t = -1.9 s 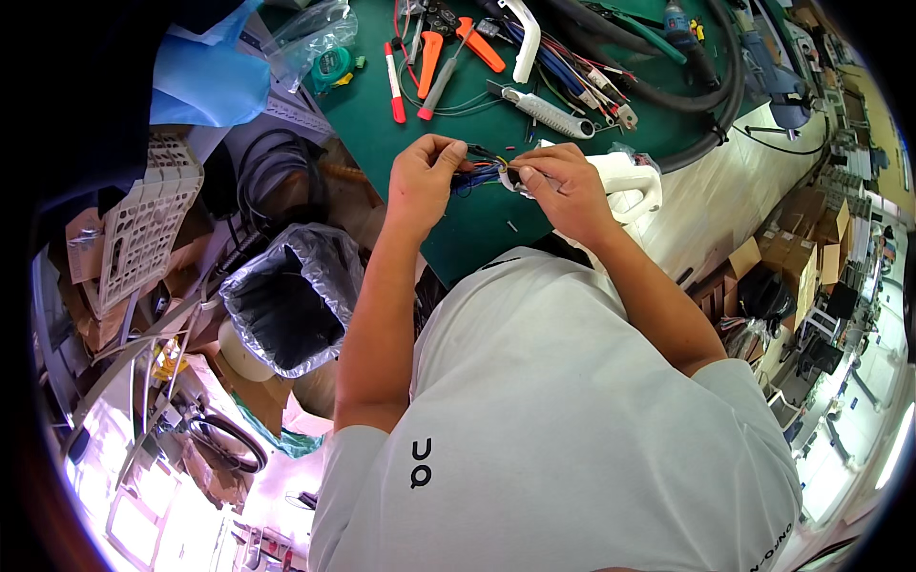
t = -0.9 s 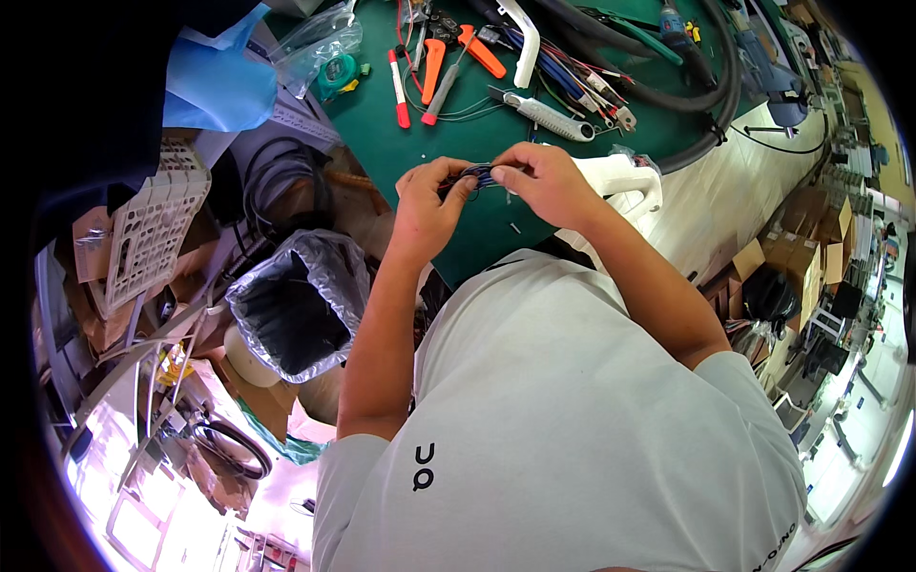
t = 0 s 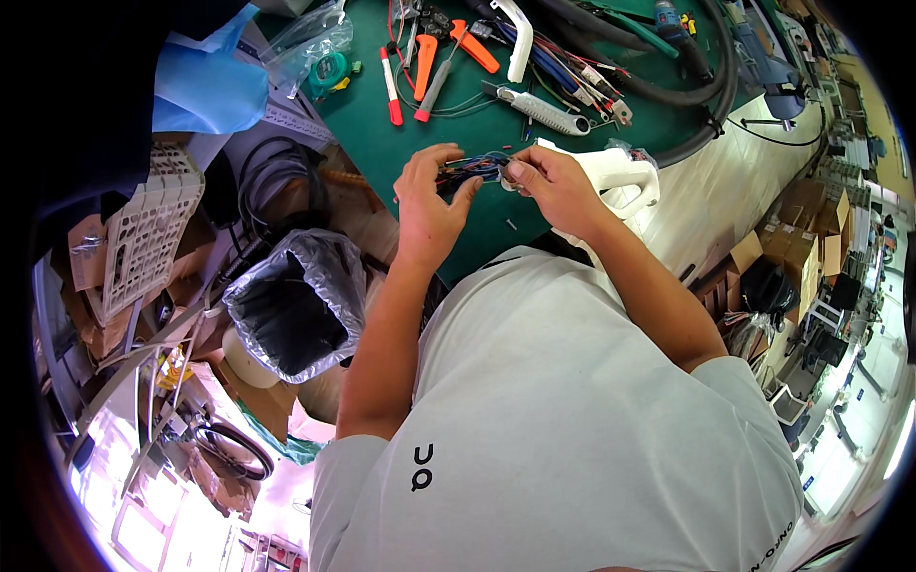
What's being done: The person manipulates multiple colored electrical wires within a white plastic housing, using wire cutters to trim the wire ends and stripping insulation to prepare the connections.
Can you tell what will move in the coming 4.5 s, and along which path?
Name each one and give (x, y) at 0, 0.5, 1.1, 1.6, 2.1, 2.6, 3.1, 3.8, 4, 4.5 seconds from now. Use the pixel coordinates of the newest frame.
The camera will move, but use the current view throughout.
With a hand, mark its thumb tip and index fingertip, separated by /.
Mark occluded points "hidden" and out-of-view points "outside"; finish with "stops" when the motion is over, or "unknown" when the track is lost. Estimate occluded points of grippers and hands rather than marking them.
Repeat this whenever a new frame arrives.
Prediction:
white plastic connector housing: (604, 172) (606, 173) (604, 172) (599, 172) (593, 175) (593, 175) (593, 175) (604, 213) (598, 207) (606, 212)
bundle of thin colored wires: (477, 170) (482, 170) (475, 170) (483, 173) (458, 179) (453, 183) (448, 182) (463, 187) stops
left hand: (474, 173)/(458, 150) (466, 159)/(468, 157) (462, 155)/(468, 155) (476, 166)/(472, 156) (478, 208)/(476, 208) (469, 204)/(476, 200) (477, 207)/(474, 195) (503, 217)/(497, 208) (490, 211)/(474, 199) (469, 204)/(467, 217)
right hand: (511, 167)/(509, 173) (514, 169)/(502, 166) (493, 173)/(497, 162) (513, 199)/(514, 193) (501, 208)/(502, 198) (512, 237)/(490, 223) (496, 189)/(471, 164) (519, 204)/(527, 186) (503, 190)/(515, 171) (513, 199)/(519, 183)

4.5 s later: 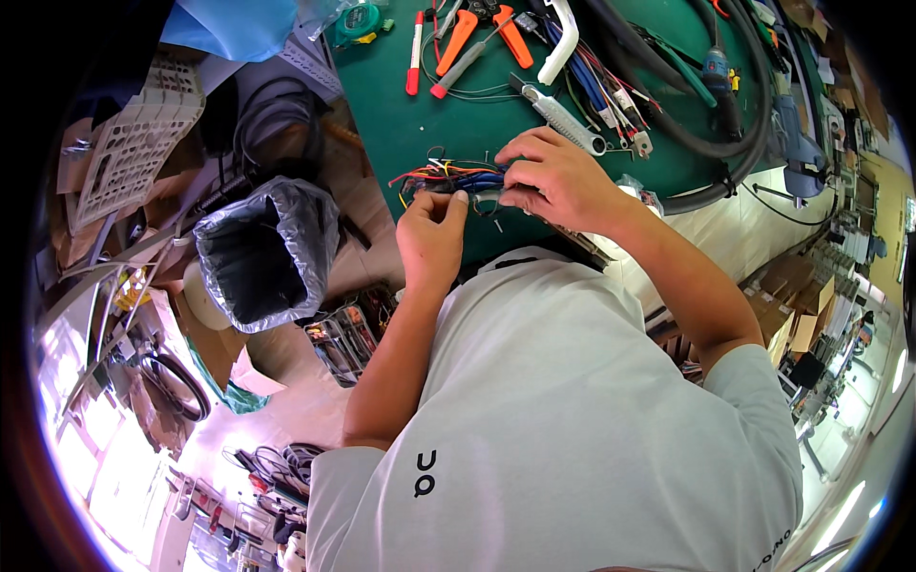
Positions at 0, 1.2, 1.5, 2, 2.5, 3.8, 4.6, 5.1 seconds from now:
white plastic connector housing: (601, 240) (570, 214) (570, 214) (570, 214) (570, 214) (609, 209) stops
bundle of thin colored wires: (455, 177) (482, 162) (500, 169) (479, 171) (476, 168) (460, 172) stops
left hand: (462, 194)/(456, 207) (506, 174)/(497, 154) (494, 147)/(495, 140) (455, 143)/(469, 142) (429, 140)/(444, 140) (446, 203)/(438, 198) (431, 200)/(430, 196) (424, 193)/(428, 186)
right hand: (509, 202)/(520, 187) (539, 147)/(525, 142) (543, 143)/(534, 145) (506, 142)/(499, 142) (511, 165)/(512, 147) (522, 195)/(509, 169) (521, 201)/(510, 176) (529, 201)/(521, 180)

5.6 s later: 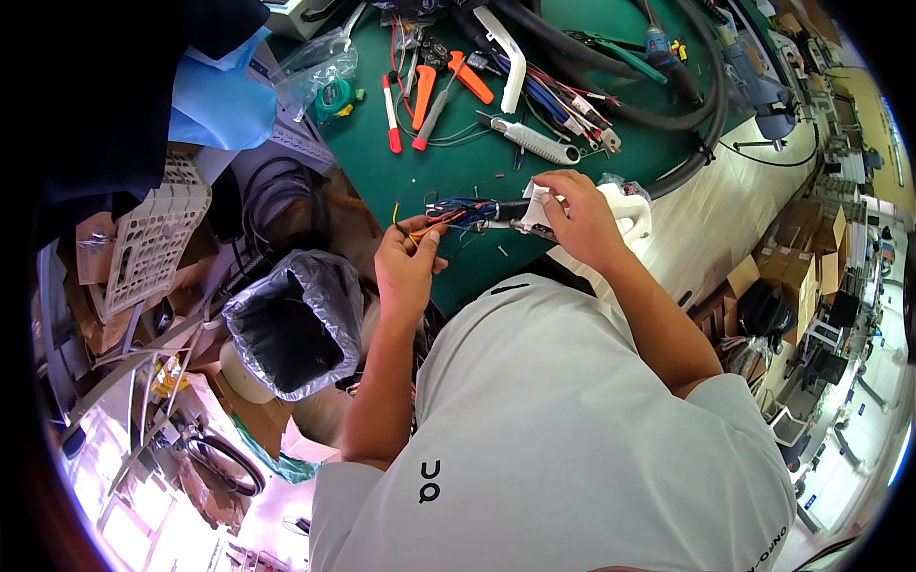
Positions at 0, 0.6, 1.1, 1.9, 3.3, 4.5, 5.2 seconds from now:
white plastic connector housing: (601, 217) (589, 203) stops
bundle of thin colored wires: (458, 214) (456, 219) (456, 218) (433, 234) (427, 233) (439, 235) (435, 236)
left hand: (431, 229)/(427, 223) (427, 231)/(431, 236) (421, 232)/(425, 240) (418, 272)/(418, 279) (427, 275)/(427, 279) (427, 270)/(432, 276) (463, 278)/(465, 280)
right hand: (548, 199)/(539, 183) (574, 158)/(569, 144) (631, 130)/(633, 113) (703, 105)/(707, 99) (588, 158)/(589, 142) (691, 76)/(691, 67) outside

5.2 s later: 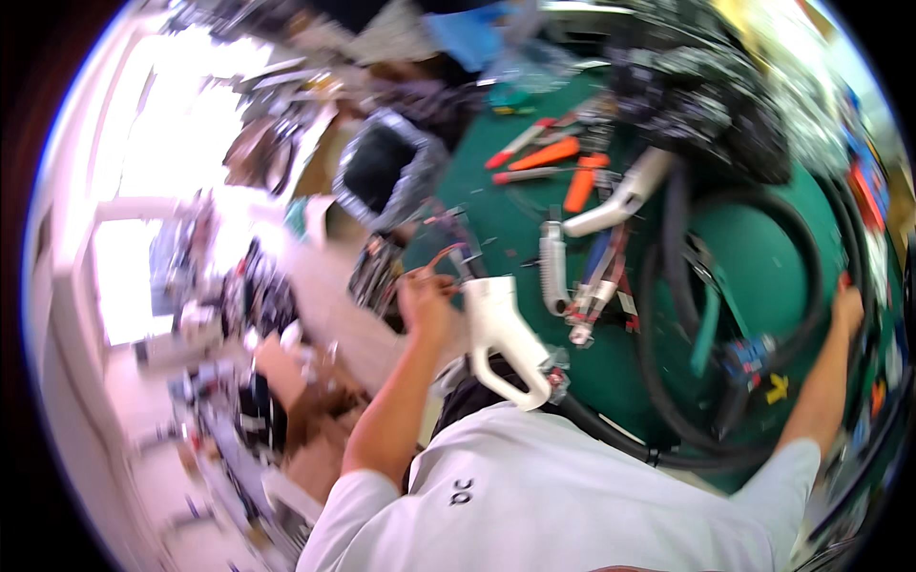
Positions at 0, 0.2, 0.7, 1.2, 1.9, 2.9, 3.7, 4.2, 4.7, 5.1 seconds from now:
bundle of thin colored wires: (454, 236) (449, 245) (494, 203) (487, 210) stops
orange-handled scissors: (846, 283) (844, 272) (845, 277) (842, 274) (847, 301) (423, 323) (429, 258) (429, 257) (436, 261) (446, 285)
left hand: (429, 270)/(433, 274) (438, 284)/(444, 286) (479, 238)/(484, 242) (476, 240)/(478, 246) (475, 238)/(478, 245) (454, 219)/(461, 219) (454, 224)/(460, 226) (456, 222)/(462, 223) (448, 218)/(453, 219) (454, 230)/(460, 225)
right hand: (845, 276)/(852, 293) (843, 271)/(846, 283) (845, 276)/(848, 286) (844, 267)/(845, 283) (844, 289)/(845, 299) (485, 338)/(484, 298) (458, 272)/(462, 265) (457, 270)/(463, 266) (464, 274)/(467, 265) (485, 304)/(488, 290)

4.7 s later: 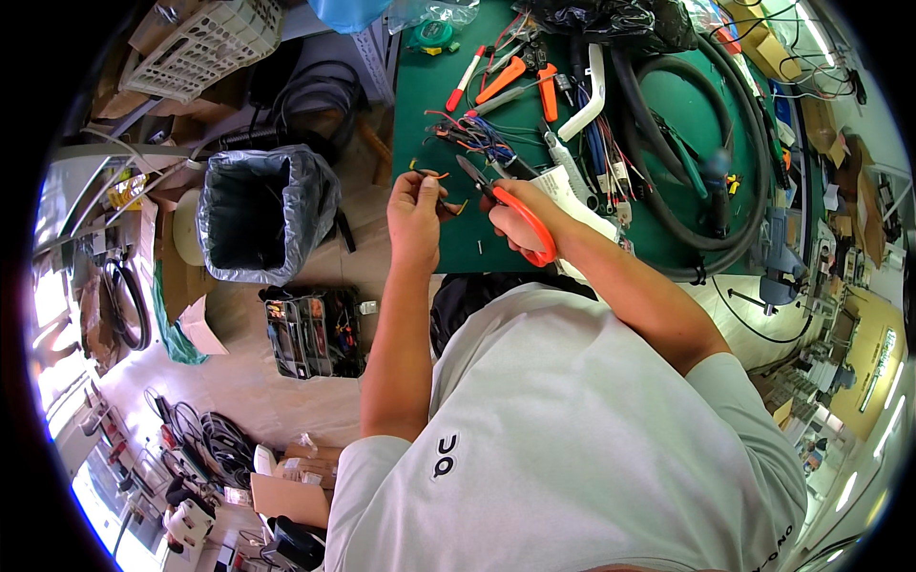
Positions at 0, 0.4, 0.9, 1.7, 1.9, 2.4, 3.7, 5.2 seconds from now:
orange-handled scissors: (507, 207) (545, 221) (553, 223) (576, 226) (582, 227) (596, 227) (532, 183) (578, 193)
left hand: (431, 176)/(434, 176) (446, 186)/(440, 181) (456, 199)/(454, 196) (462, 162)/(462, 153) (484, 150)/(478, 150) (458, 181)/(458, 166) (462, 190)/(457, 182) (490, 179)/(480, 174)
right hand: (501, 219)/(487, 212) (544, 233)/(525, 223) (550, 240)/(530, 228) (568, 240)/(552, 223) (577, 243)/(559, 223) (592, 242)/(573, 225) (531, 198)/(514, 199) (573, 204)/(556, 197)

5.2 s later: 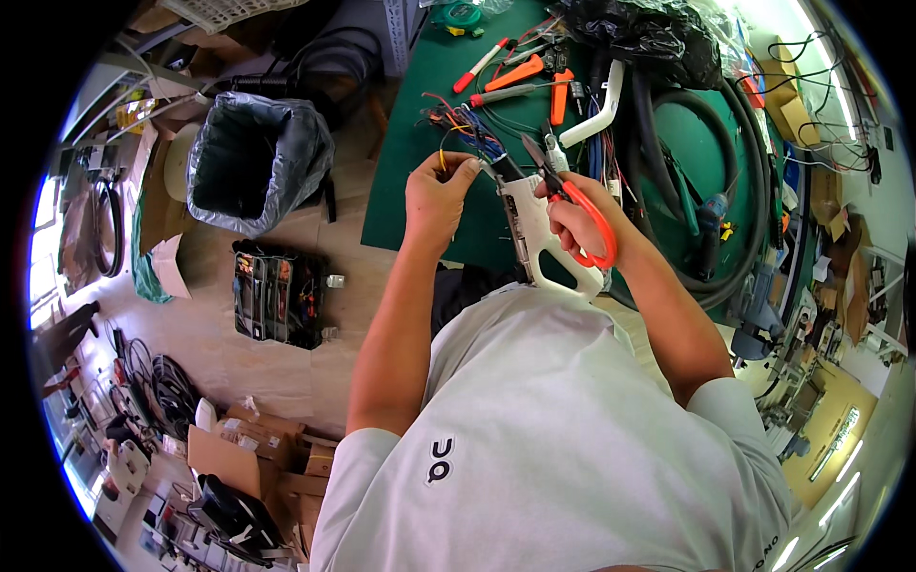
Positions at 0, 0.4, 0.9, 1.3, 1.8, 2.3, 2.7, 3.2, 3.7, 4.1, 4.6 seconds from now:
orange-handled scissors: (567, 197) (570, 202) (568, 209) (555, 204) (538, 196) (526, 191) (524, 191) (521, 191) stops
left hand: (481, 166)/(472, 160) (478, 175)/(478, 172) (473, 168)/(478, 165) (460, 183)/(469, 186) (457, 185)/(467, 191) stops
right hand: (559, 208)/(543, 198) (562, 216)/(546, 204) (564, 225)/(542, 209) (556, 221)/(530, 208) (543, 213)/(523, 200) (536, 207)/(518, 203) (531, 207)/(517, 204) (529, 207)/(515, 208) (517, 204)/(522, 205) (520, 206)/(522, 201) (519, 203)/(513, 201)

